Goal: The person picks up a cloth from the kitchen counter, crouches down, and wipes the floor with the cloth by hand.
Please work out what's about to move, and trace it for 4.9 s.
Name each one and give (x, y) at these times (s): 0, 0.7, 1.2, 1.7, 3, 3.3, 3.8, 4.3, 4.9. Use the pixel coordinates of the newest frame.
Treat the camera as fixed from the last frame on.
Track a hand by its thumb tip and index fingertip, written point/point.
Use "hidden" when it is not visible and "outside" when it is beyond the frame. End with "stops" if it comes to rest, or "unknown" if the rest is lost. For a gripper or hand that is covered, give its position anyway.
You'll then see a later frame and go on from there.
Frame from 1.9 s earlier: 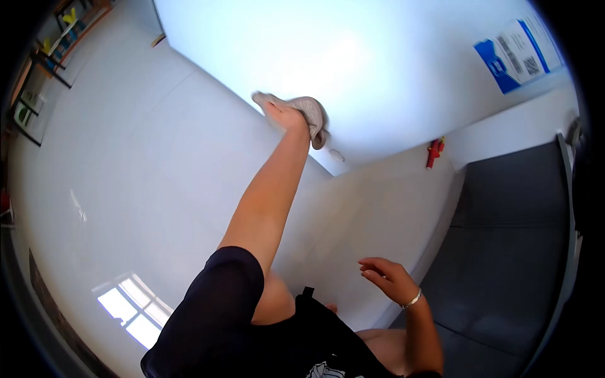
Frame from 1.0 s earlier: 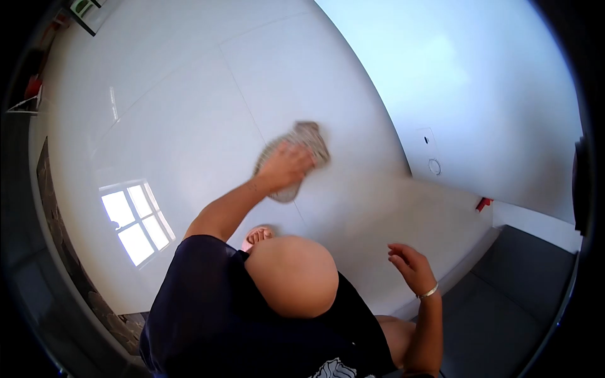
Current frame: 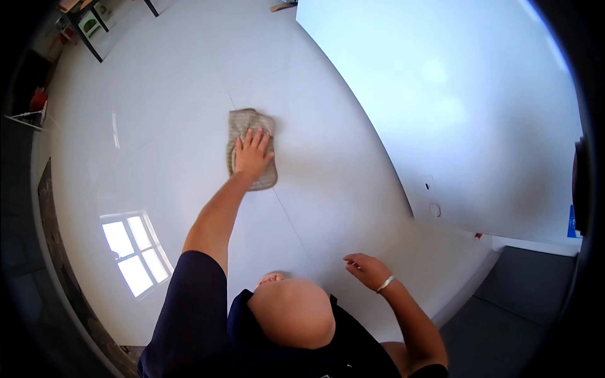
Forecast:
grey-brown cleaning cloth: (251, 147) (292, 175) (351, 189) (330, 102) (263, 149) (271, 223) (261, 241) (244, 345) (183, 262)
left hand: (273, 153)/(269, 133) (219, 157)/(214, 141) (221, 157)/(215, 141) unknown
right hand: (348, 264)/(347, 257) (279, 193)/(279, 172) (342, 182)/(357, 171) (313, 101)/(322, 87) (265, 183)/(253, 166) (272, 240)/(258, 232) (254, 238)/(248, 230) (217, 266)/(216, 263) (234, 247)/(237, 246)

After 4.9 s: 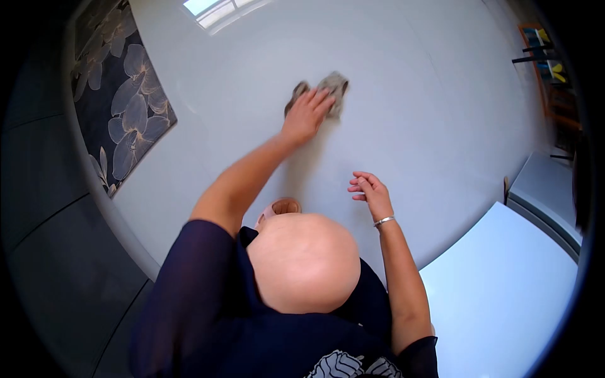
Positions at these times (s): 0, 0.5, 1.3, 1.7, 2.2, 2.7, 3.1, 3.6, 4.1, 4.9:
grey-brown cleaning cloth: (319, 96) (242, 186) (371, 172) (373, 136) (300, 131) (329, 72) (388, 162) (356, 195) (304, 183) (351, 119)
left hand: (319, 112)/(328, 95) (243, 201)/(248, 182) (351, 173)/(369, 177) (359, 139)/(373, 142) (285, 149)/(298, 143) (337, 89)/(343, 85) (389, 159)/(391, 147) (298, 309)/(317, 308) (303, 311)/(306, 304) (309, 166)/(305, 140)
right hand: (360, 175)/(353, 173) (360, 188)/(354, 185) (407, 194)/(400, 189) (402, 198)/(396, 193) (386, 195)/(379, 191) (384, 179)/(377, 176) (391, 158)/(394, 147) (361, 214)/(353, 204) (316, 193)/(304, 183) (358, 129)/(354, 119)

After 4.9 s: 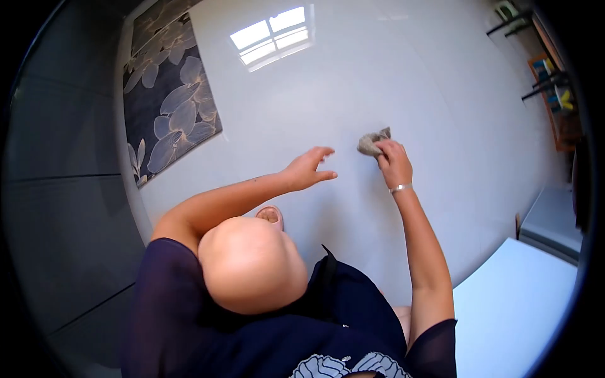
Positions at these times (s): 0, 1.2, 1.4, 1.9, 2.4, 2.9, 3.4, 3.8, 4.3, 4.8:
grey-brown cleaning cloth: (373, 143) (331, 129) (325, 167) (351, 134) (372, 103) (314, 121) (327, 73) (330, 56) (310, 70) (284, 131)
left hand: (336, 177)/(334, 157) (333, 135)/(331, 109) (329, 176)/(339, 152) (352, 142)/(354, 116) (249, 71)/(240, 60) (248, 73)/(239, 62) (249, 72)/(239, 61) (247, 72)/(238, 61) (248, 73)/(238, 62) (214, 87)/(204, 78)
right hand: (379, 152)/(376, 143) (355, 187)/(358, 179) (350, 196)/(352, 189) (354, 177)/(358, 165) (354, 107)/(363, 91) (291, 140)/(291, 118) (308, 87)/(311, 69) (313, 62)/(315, 48) (295, 87)/(290, 73) (274, 160)/(262, 143)

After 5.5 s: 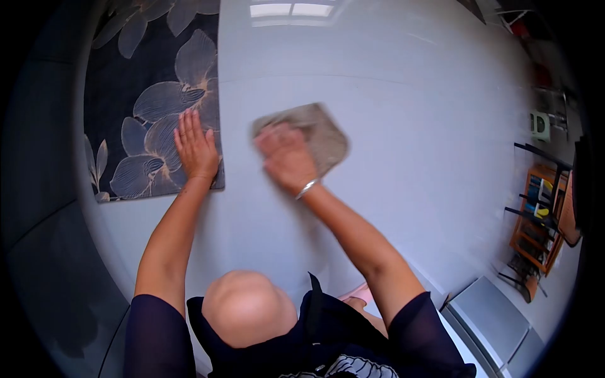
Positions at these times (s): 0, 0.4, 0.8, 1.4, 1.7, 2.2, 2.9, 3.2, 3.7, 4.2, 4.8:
grey-brown cleaning cloth: (302, 142) (388, 109) (383, 125) (412, 183) (442, 190) (408, 267) (443, 197) (393, 238) (432, 231) (457, 228) (461, 228)
right hand: (274, 152)/(269, 127) (363, 93)/(371, 75) (363, 122)/(365, 103) (398, 174)/(401, 158) (461, 189)/(464, 179) (414, 264)/(418, 249) (432, 195)/(441, 181) (387, 241)/(393, 227) (422, 233)/(432, 221) (447, 226)/(456, 219) (456, 222)/(463, 217)

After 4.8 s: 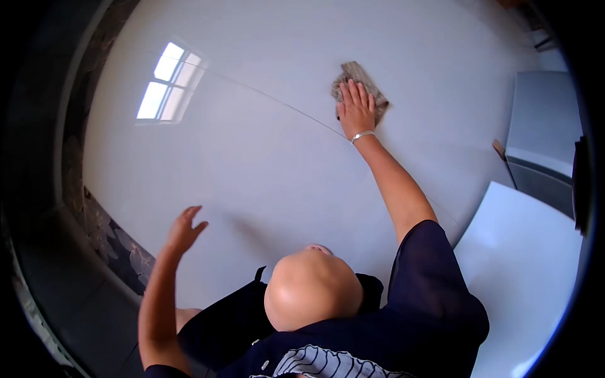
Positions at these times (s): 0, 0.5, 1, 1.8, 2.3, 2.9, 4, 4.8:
grey-brown cleaning cloth: (360, 94) (360, 95) (359, 93) (258, 150) (244, 94) (268, 82) (214, 94) (250, 41)
left hand: (205, 223)/(198, 205) (125, 251)/(125, 245) (208, 174)/(213, 168) (248, 177)/(254, 165) (240, 122)/(244, 98) (260, 118)/(268, 93) (214, 118)/(218, 97) (197, 116)/(193, 99)
right hand: (340, 102)/(344, 83) (339, 102)/(343, 82) (339, 105)/(343, 83) (262, 171)/(261, 149) (246, 111)/(241, 90) (273, 104)/(267, 81) (222, 113)/(214, 93) (255, 43)/(251, 38)

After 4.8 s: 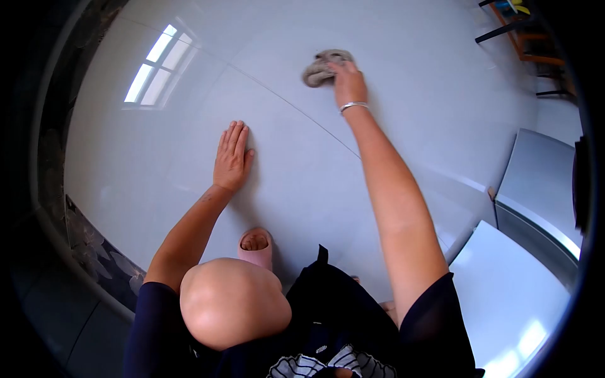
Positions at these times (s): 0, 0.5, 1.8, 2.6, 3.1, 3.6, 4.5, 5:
grey-brown cleaning cloth: (327, 68) (321, 243) (386, 134) (389, 208) (421, 197) (425, 230) (396, 119) (443, 214)
left hand: (248, 146)/(247, 124) (251, 146)/(248, 123) (251, 147)/(247, 123) (335, 165)/(346, 150) unknown
right hand: (334, 74)/(327, 64) (333, 249)/(319, 247) (401, 130)/(394, 122) (366, 210)/(375, 195) (405, 186)/(419, 177) (418, 212)/(431, 208) (387, 112)/(388, 97) (451, 195)/(447, 181)

